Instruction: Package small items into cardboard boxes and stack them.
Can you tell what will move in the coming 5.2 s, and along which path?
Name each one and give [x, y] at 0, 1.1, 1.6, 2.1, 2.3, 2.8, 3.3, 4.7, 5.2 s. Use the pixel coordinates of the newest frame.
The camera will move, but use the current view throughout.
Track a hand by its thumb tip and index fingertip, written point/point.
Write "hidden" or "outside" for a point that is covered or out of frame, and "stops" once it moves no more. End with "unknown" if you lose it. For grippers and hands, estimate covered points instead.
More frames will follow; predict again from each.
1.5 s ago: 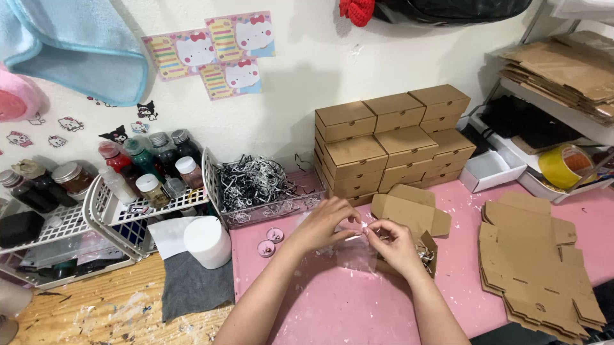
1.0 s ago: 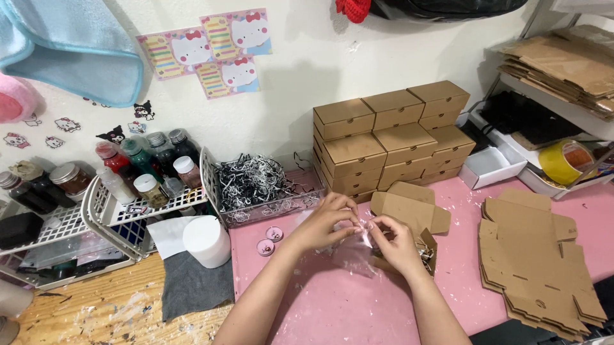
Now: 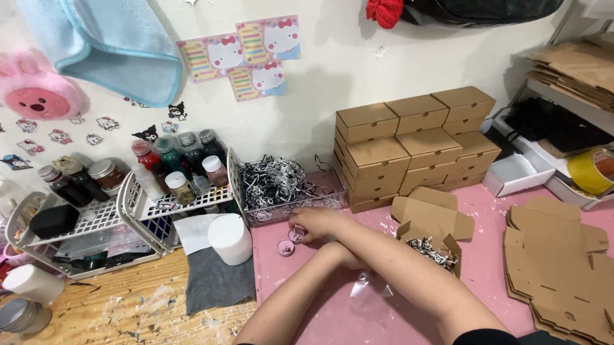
brown cardboard box: [431, 243] [431, 243] [431, 243] [431, 243] [431, 243] [431, 243] [434, 245] [441, 239] [439, 230]
small clear plastic bag: [368, 295] [368, 259] [374, 255] [383, 226] [401, 224] [422, 244] [421, 255] [425, 246] [421, 240]
round pink badge: [296, 235] [379, 233] [371, 240] [390, 222] [400, 224] [416, 240] [416, 251] [420, 243] [417, 236]
left hand: [379, 267]/[383, 256] [370, 252]/[371, 247] [372, 230]/[372, 225] [375, 212]/[369, 203] [381, 217]/[378, 207] [399, 229]/[397, 225] [405, 235]/[392, 216] [412, 267]/[384, 204] [412, 255]/[387, 199]
right hand: [306, 243]/[292, 226] [395, 238]/[372, 218] [386, 232]/[370, 222] [419, 236]/[415, 230] [434, 229]/[430, 224] [457, 249]/[459, 245] [448, 255]/[462, 243] [475, 229]/[465, 209] [462, 239]/[457, 216]

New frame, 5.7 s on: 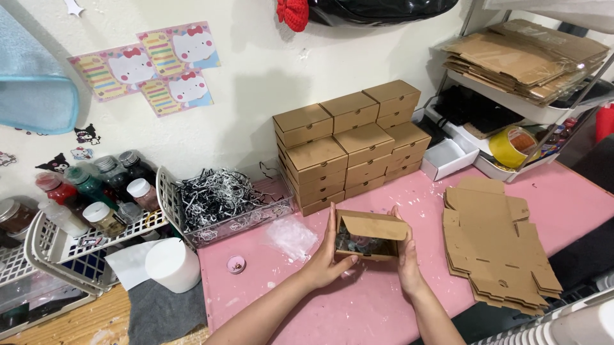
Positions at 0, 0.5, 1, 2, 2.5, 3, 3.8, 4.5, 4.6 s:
brown cardboard box: [368, 237] [366, 236] [364, 235] [364, 224] [409, 198] [402, 132] [407, 128] stops
bunch of clear plastic bags: [292, 237] [292, 237] [292, 237] [292, 237] [292, 237] [292, 237] [292, 241] [294, 255] [294, 255]
left hand: [357, 258]/[329, 206] [355, 257]/[334, 209] [348, 240]/[341, 218] [347, 239]/[325, 212] [345, 236]/[316, 197] [312, 196]/[283, 179] [281, 242]/[261, 225] [285, 241]/[270, 226] [286, 249]/[263, 221]
right hand: [415, 240]/[397, 212] [395, 238]/[394, 216] [388, 240]/[383, 225] [394, 230]/[390, 219] [437, 214]/[439, 210] [428, 129]/[434, 127] [326, 227]/[326, 215] [312, 258]/[303, 253] [310, 256]/[303, 249]

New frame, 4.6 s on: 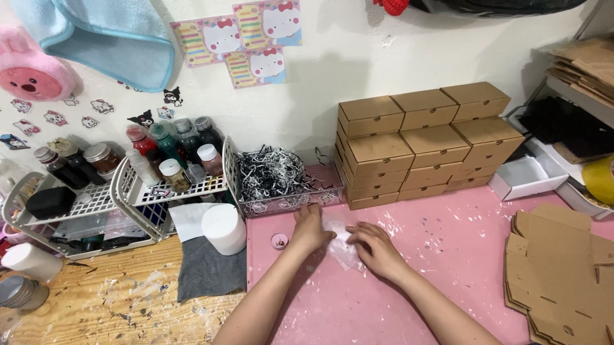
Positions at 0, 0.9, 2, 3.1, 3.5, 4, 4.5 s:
bunch of clear plastic bags: [342, 244] [351, 254] [321, 174] stops
small clear plastic bag: hidden [364, 219] [377, 213] [378, 231] [380, 240] [376, 226] [360, 231]
left hand: [333, 236]/[316, 205] [341, 231]/[341, 220] [300, 166]/[302, 156] [288, 236]/[283, 228] [338, 220]/[339, 209] [399, 270]/[393, 239] [366, 245]/[363, 229]
right hand: [358, 249]/[352, 240] [389, 215]/[385, 212] [399, 215]/[399, 203] [398, 231]/[403, 225] [397, 235]/[402, 247] [406, 231]/[410, 237] [443, 218]/[449, 221]

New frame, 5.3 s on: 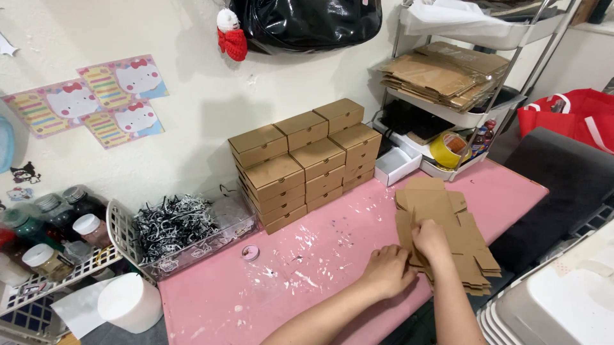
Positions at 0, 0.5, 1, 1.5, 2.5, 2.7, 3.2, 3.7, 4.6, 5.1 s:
brown cardboard box: [441, 230] [404, 208] [325, 236] [321, 252] [323, 244] [324, 240] [317, 230] [322, 243] [334, 250] [325, 247]
left hand: [415, 274]/[406, 257] [395, 255]/[381, 235] [298, 232]/[313, 230] [294, 249]/[295, 229] [307, 270]/[291, 224] [300, 319]/[297, 229] [307, 263]/[295, 241] [314, 261]/[306, 239] [313, 267]/[312, 245] [316, 265]/[299, 239]
right hand: [412, 229]/[413, 226] [409, 218]/[410, 210] [360, 242]/[359, 228] [361, 298]/[370, 227] [352, 272]/[359, 224] [355, 266]/[361, 222] [351, 258]/[360, 221] [344, 256]/[345, 241] [362, 241]/[367, 234] [358, 225]/[351, 215]

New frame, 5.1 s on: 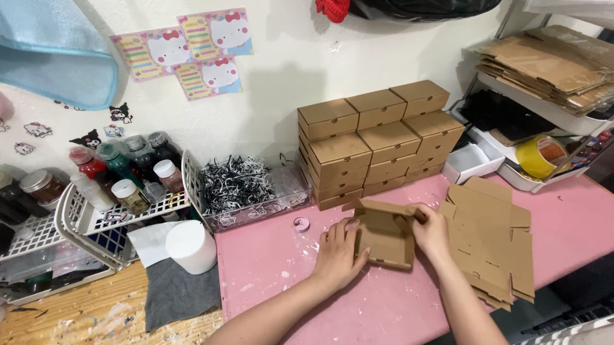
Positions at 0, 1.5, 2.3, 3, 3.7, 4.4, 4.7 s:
brown cardboard box: [384, 236] [375, 247] stops
clump of black and white shredded paper: hidden [251, 184] [329, 161] [385, 259] [378, 258] stops
left hand: [366, 250]/[352, 220] [232, 186]/[235, 187] [246, 185]/[242, 162] [373, 259]/[381, 242] [354, 255]/[358, 247] [354, 251]/[356, 250] [364, 258]/[367, 251]
right hand: [414, 219]/[408, 207] [260, 177]/[260, 172] [358, 165]/[352, 155] [396, 257]/[388, 249] [393, 253]/[391, 241] [390, 263]/[386, 254] [379, 267]/[379, 250]

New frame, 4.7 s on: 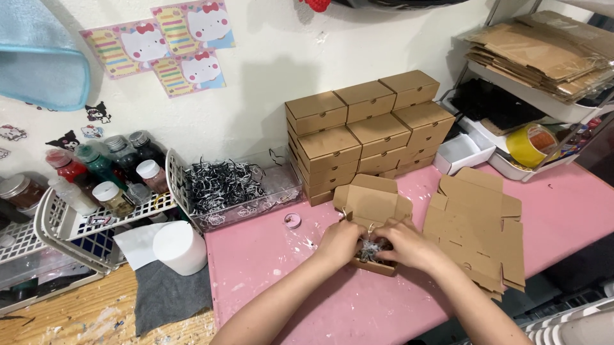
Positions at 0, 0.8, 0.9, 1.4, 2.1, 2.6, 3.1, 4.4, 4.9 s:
brown cardboard box: [372, 235] [372, 235] [372, 235] [372, 235] [372, 235] [372, 235] [372, 235] [372, 235] [372, 248]
left hand: [360, 249]/[362, 241] [351, 250]/[347, 252] [353, 245]/[360, 245] [348, 219]/[349, 217] [372, 251]/[372, 248] [356, 242]/[358, 240] [365, 243]/[367, 233] [365, 245]/[367, 228] [306, 226]/[304, 217]
right hand: [375, 257]/[374, 240] [394, 253]/[385, 250] [399, 244]/[390, 235] [397, 230]/[398, 226] [394, 256]/[382, 253] [389, 259]/[391, 252] [381, 255]/[376, 249] [402, 244]/[403, 224] [373, 244]/[376, 233]

